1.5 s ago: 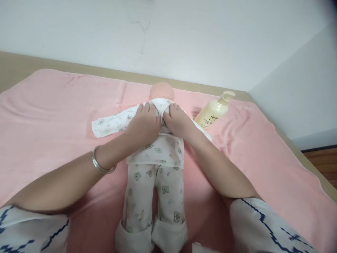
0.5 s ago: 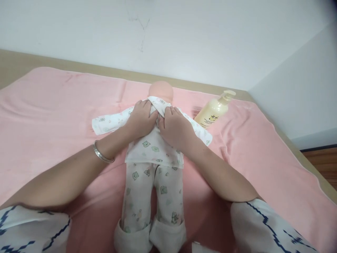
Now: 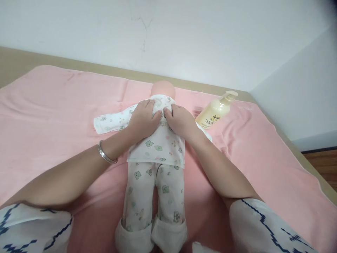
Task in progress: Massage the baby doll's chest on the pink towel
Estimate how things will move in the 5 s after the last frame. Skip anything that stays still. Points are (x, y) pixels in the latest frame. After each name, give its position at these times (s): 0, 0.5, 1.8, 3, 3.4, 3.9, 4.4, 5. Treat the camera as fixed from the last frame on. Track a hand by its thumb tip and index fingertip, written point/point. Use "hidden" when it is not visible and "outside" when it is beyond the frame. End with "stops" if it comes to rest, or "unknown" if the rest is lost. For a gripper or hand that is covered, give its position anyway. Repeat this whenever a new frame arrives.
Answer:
right hand: (166, 107)/(168, 113) (166, 108)/(168, 114) (162, 117)/(164, 105) (164, 110)/(164, 104) (163, 115)/(168, 108) (169, 107)/(173, 103) (164, 107)/(165, 100) (165, 109)/(167, 106)

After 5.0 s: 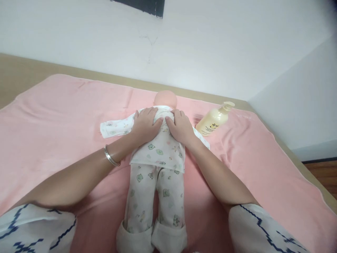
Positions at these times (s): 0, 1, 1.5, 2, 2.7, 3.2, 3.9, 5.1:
right hand: (167, 116)/(169, 113) (167, 119)/(171, 124) (168, 121)/(168, 116) unknown

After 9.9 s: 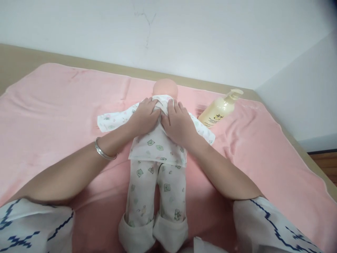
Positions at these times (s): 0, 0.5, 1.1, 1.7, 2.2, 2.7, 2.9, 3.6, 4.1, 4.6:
left hand: (157, 109)/(161, 108) (159, 111)/(162, 113) (158, 111)/(162, 109) (159, 113)/(162, 114) (158, 108)/(160, 103) (161, 115)/(161, 107) (160, 115)/(162, 117) (157, 107)/(159, 111) (157, 111)/(157, 117) (160, 109)/(161, 113)
right hand: (164, 115)/(170, 101) (165, 112)/(170, 100) (164, 112)/(169, 101) (165, 114)/(166, 103) (166, 108)/(171, 98) (167, 108)/(171, 97) (167, 110)/(167, 107) (161, 116)/(166, 101) (163, 115)/(169, 102) (166, 112)/(169, 103)

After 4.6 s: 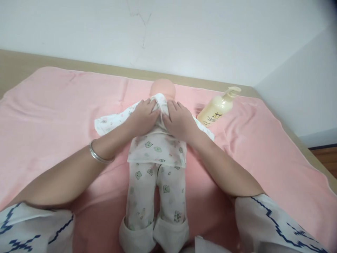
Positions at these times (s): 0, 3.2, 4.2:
right hand: (164, 112)/(167, 103) (155, 121)/(149, 107) (227, 70)/(218, 74)

